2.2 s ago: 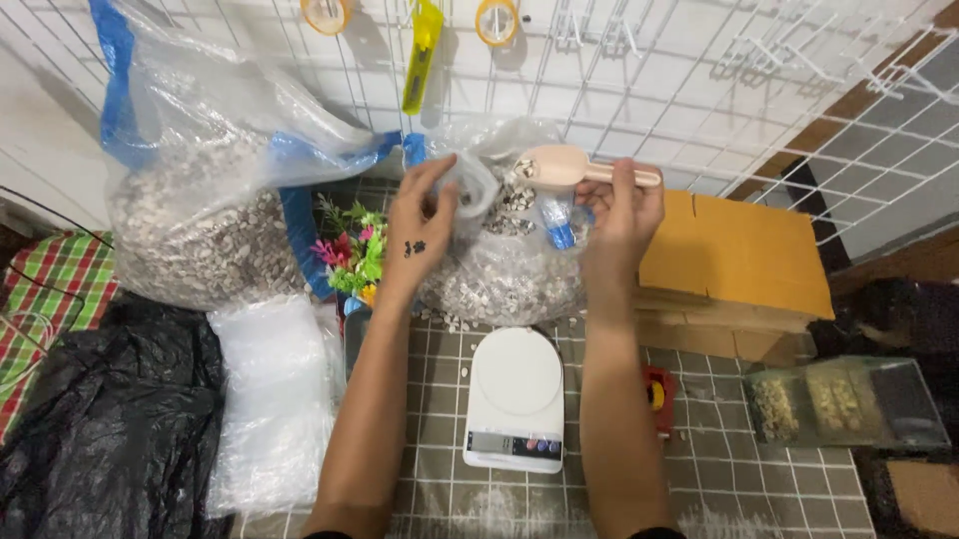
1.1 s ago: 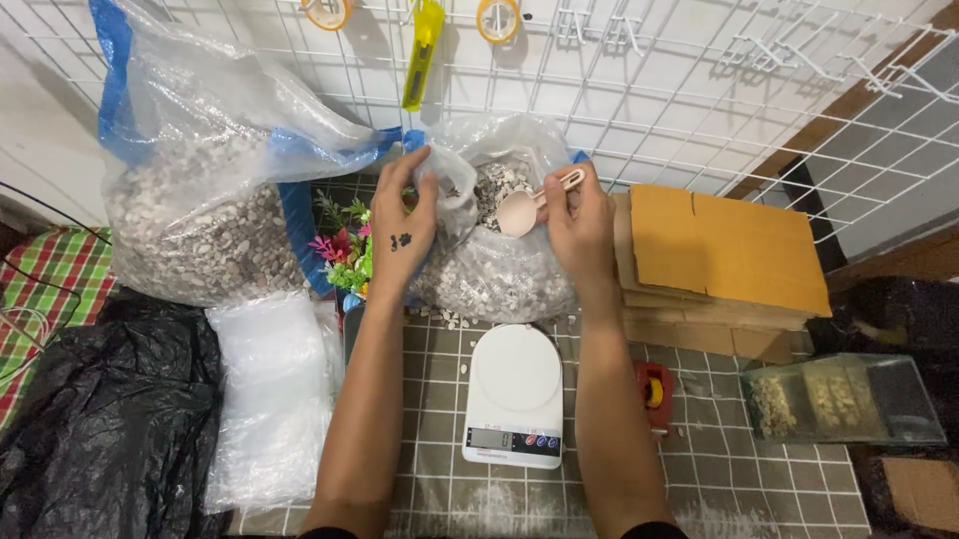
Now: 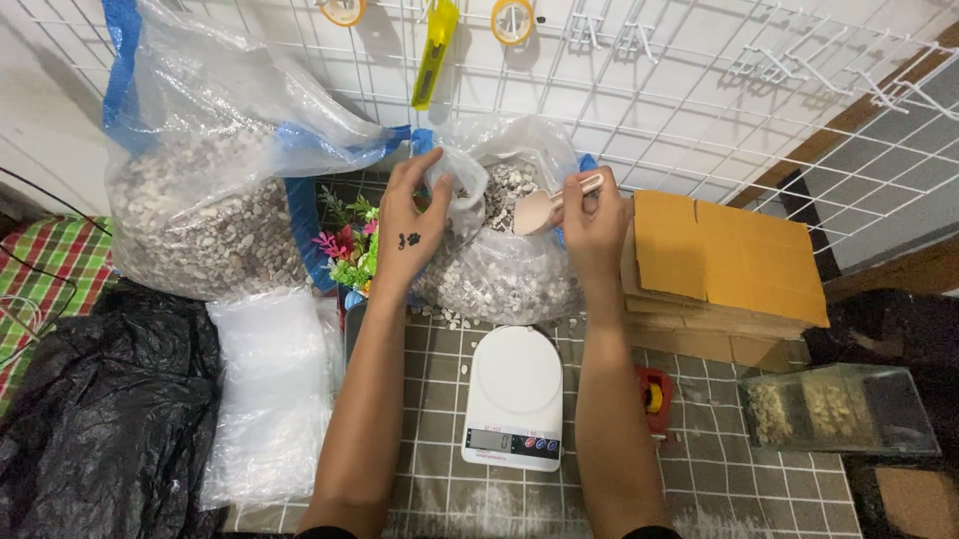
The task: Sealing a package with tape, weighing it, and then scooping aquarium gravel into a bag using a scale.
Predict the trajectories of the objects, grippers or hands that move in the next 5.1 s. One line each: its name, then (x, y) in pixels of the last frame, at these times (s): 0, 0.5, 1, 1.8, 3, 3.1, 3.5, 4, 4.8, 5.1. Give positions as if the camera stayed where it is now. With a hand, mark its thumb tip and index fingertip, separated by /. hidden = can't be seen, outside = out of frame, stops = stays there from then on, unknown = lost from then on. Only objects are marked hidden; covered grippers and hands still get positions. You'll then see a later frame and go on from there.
pale pink plastic scoop: (545, 207) (534, 209) (534, 194) (521, 178) (528, 196) (529, 199) (530, 212) (571, 189) (557, 184) (545, 208)
small clear plastic bag of gravel: (460, 192) (462, 190) (471, 196) (469, 198) (452, 203) (456, 201) (479, 201) (487, 201) (468, 192) (442, 185)
left hand: (444, 171)/(440, 145) (446, 175)/(438, 147) (452, 179)/(454, 154) (463, 181)/(468, 160) (407, 191)/(443, 191) (418, 193)/(452, 187) (473, 198)/(475, 178) (470, 185)/(482, 171) (444, 181)/(452, 152) (413, 179)/(417, 145)
right hand: (570, 177)/(568, 185) (561, 180)/(558, 191) (569, 183)/(565, 185) (551, 178)/(551, 174) (562, 181)/(562, 180) (562, 182)/(561, 182) (558, 191)/(558, 195) (617, 174)/(617, 178) (589, 171)/(590, 162) (562, 178)/(566, 176)

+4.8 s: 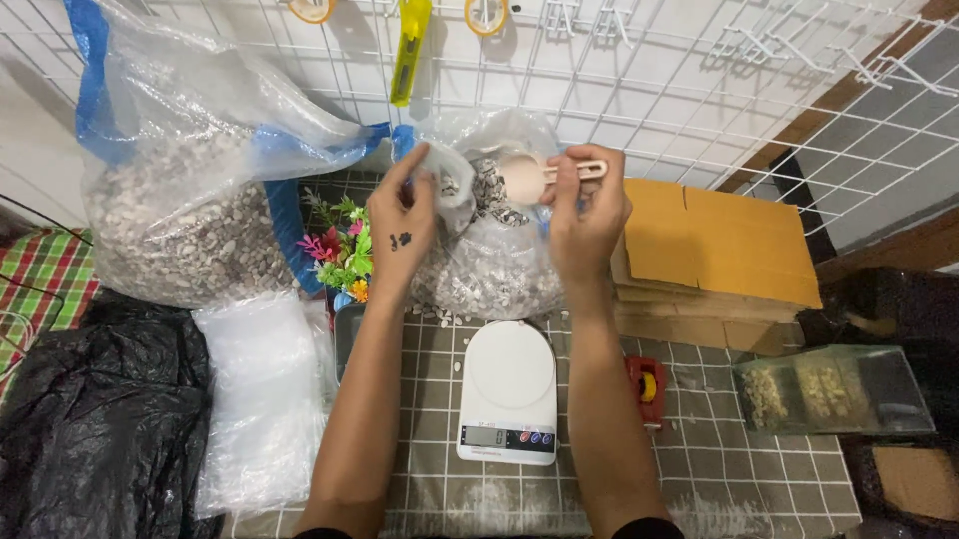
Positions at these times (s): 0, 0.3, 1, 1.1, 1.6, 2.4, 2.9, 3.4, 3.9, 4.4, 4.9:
pale pink plastic scoop: (538, 177) (529, 202) (519, 192) (527, 185) (541, 167) (526, 172) (519, 198) (542, 186) (497, 185) (529, 186) (514, 188)
small clear plastic bag of gravel: (450, 189) (424, 183) (439, 189) (442, 187) (463, 189) (452, 191) (452, 193) (457, 193) (464, 199) (448, 192) (439, 186)
left hand: (425, 179)/(432, 149) (393, 179)/(396, 144) (410, 183)/(418, 150) (412, 183)/(424, 151) (448, 182)/(460, 156) (419, 178)/(429, 147) (420, 180)/(429, 149) (425, 181)/(433, 150) (453, 186)/(458, 152) (417, 182)/(420, 149) (403, 175)/(406, 143)
right hand: (568, 163)/(570, 153) (544, 170)/(548, 168) (561, 177)/(562, 174) (570, 174)/(574, 174) (594, 159)/(608, 156) (547, 173)/(547, 171) (556, 174)/(555, 180) (587, 170)/(585, 172) (509, 176)/(507, 176) (551, 169)/(551, 162) (530, 176)/(532, 180)

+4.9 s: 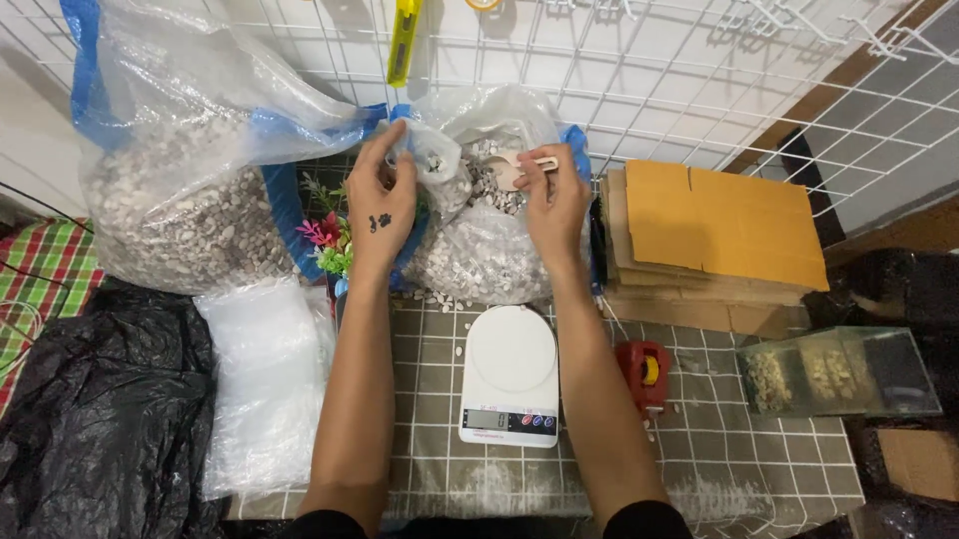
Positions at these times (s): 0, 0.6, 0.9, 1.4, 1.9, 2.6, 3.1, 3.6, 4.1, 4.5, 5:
pale pink plastic scoop: (514, 169) (541, 171) (529, 174) (536, 191) (547, 174) (507, 151) (544, 183) (530, 186) (528, 168) (504, 175) (524, 224)
small clear plastic bag of gravel: (437, 168) (441, 172) (441, 175) (444, 171) (459, 169) (467, 170) (463, 173) (463, 173) (453, 167) (442, 157) (473, 215)
left hand: (401, 156)/(404, 123) (411, 155)/(410, 120) (417, 156)/(414, 123) (420, 159)/(422, 125) (442, 157)/(440, 128) (442, 163)/(449, 128) (438, 163)/(441, 127) (454, 166)/(444, 128) (450, 155)/(448, 165) (416, 146)/(421, 154) (447, 176)/(461, 181)
right hand: (530, 156)/(532, 161) (571, 144)/(571, 133) (553, 155)/(545, 142) (572, 153)/(569, 161) (598, 150)/(595, 153) (537, 147)/(539, 148) (568, 147)/(568, 149) (569, 155)/(565, 163) (571, 142)/(565, 148) (529, 163)/(533, 171) (567, 272)/(555, 256)

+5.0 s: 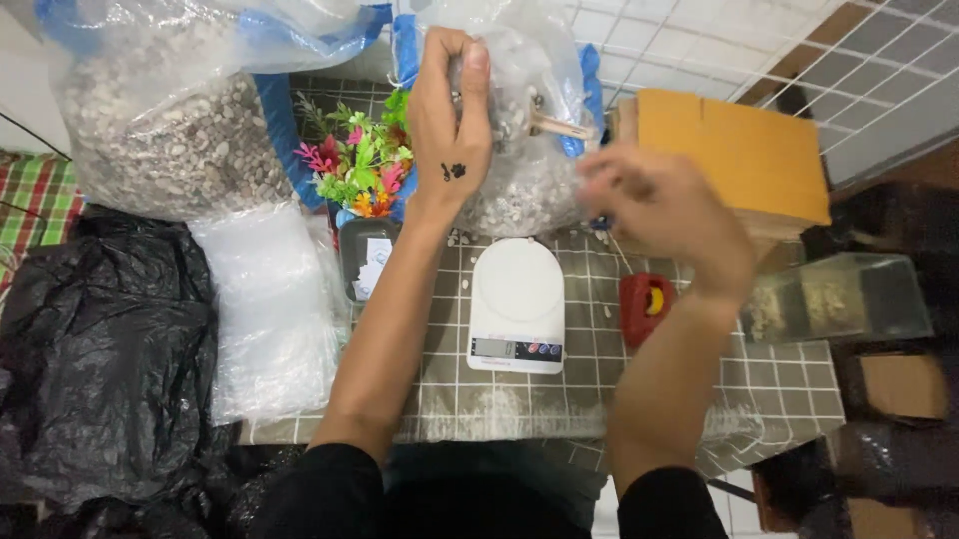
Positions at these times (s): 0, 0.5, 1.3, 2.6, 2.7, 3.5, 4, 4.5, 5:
pale pink plastic scoop: (551, 126) (551, 126) (551, 126) (551, 126) (551, 126) (519, 106) (596, 214) (565, 287) (586, 270)
small clear plastic bag of gravel: (502, 102) (562, 196) (544, 265) (519, 286) (519, 286) (510, 278) (521, 282) (517, 285) (526, 278)
left hand: (472, 60)/(482, 75) (535, 102)/(525, 122) (530, 250)/(521, 256) (498, 243)/(502, 210) (499, 248)/(507, 216) (482, 232)/(494, 217) (516, 250)/(497, 269) (505, 226)/(512, 237) (535, 285)/(528, 241)
right hand: (585, 186)/(572, 171) (530, 236)/(550, 253) (531, 251)/(528, 221) (616, 211)/(608, 204) (598, 211)/(593, 204) (554, 120)/(561, 119) (650, 210)/(650, 202) (622, 285)/(598, 261) (618, 260)/(604, 251)

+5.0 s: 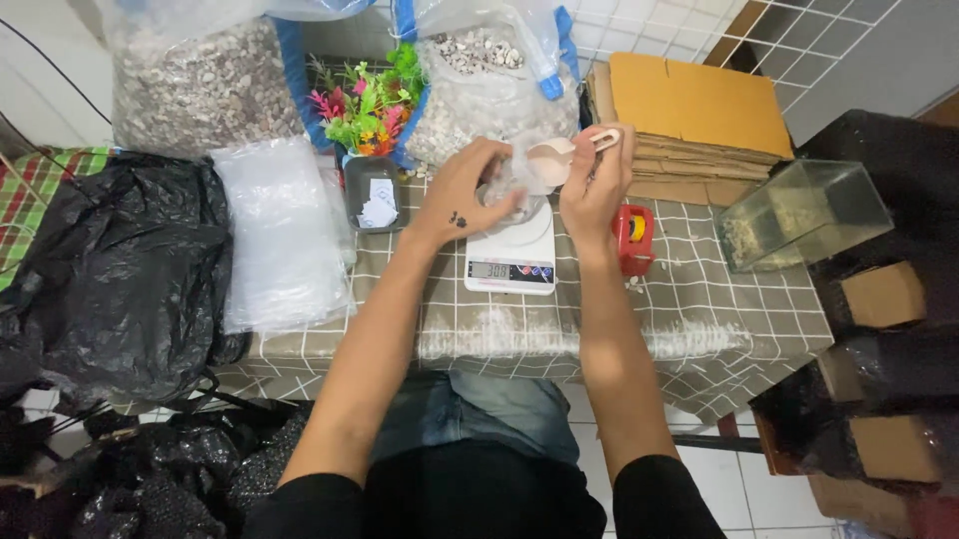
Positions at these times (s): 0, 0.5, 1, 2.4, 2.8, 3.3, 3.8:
pale pink plastic scoop: (563, 156) (566, 154) (589, 160) (584, 163) (575, 164) (570, 159) (603, 159)
small clear plastic bag of gravel: (514, 187) (518, 175) (519, 182) (534, 197) (528, 194) stops
left hand: (522, 194)/(514, 154) (533, 200)/(517, 138) (490, 160)/(506, 141) (528, 217)/(536, 182) (520, 212)/(529, 173) (503, 194)/(514, 168) (493, 188)/(534, 162)
right hand: (590, 138)/(579, 144) (615, 136)/(590, 140) (645, 137)/(627, 133) (627, 136)/(615, 141) (607, 131)/(590, 144) (597, 129)/(583, 144) (649, 132)/(639, 145)

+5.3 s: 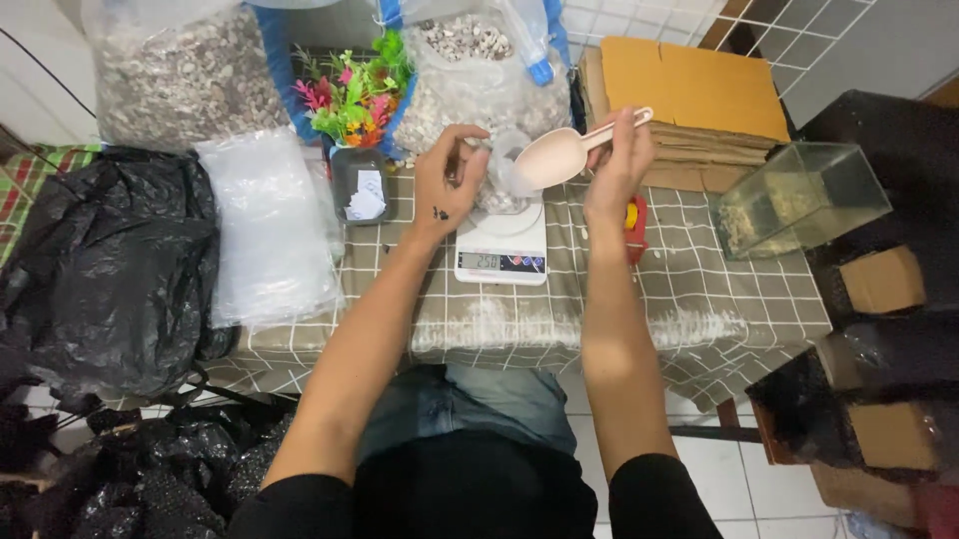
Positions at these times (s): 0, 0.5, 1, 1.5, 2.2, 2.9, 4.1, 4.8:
pale pink plastic scoop: (569, 150) (550, 154) (552, 168) (575, 153) (565, 160) (557, 157) (559, 156) (592, 76)
small clear plastic bag of gravel: (502, 177) (508, 192) (504, 186) (515, 189) (517, 188) (518, 188) (512, 190) (507, 195)
left hand: (483, 149)/(486, 140) (495, 167)/(501, 142) (484, 165)/(497, 138) (481, 161)/(489, 160) (495, 174)/(493, 172) (490, 189)/(494, 169) (478, 161)/(487, 153) (418, 122)/(428, 122)
right hand: (632, 112)/(603, 125) (608, 116)/(577, 129) (592, 117)/(568, 141) (616, 113)/(600, 138) (600, 115)/(584, 136) (588, 115)/(564, 138) (595, 118)/(570, 135) (652, 72)/(640, 91)

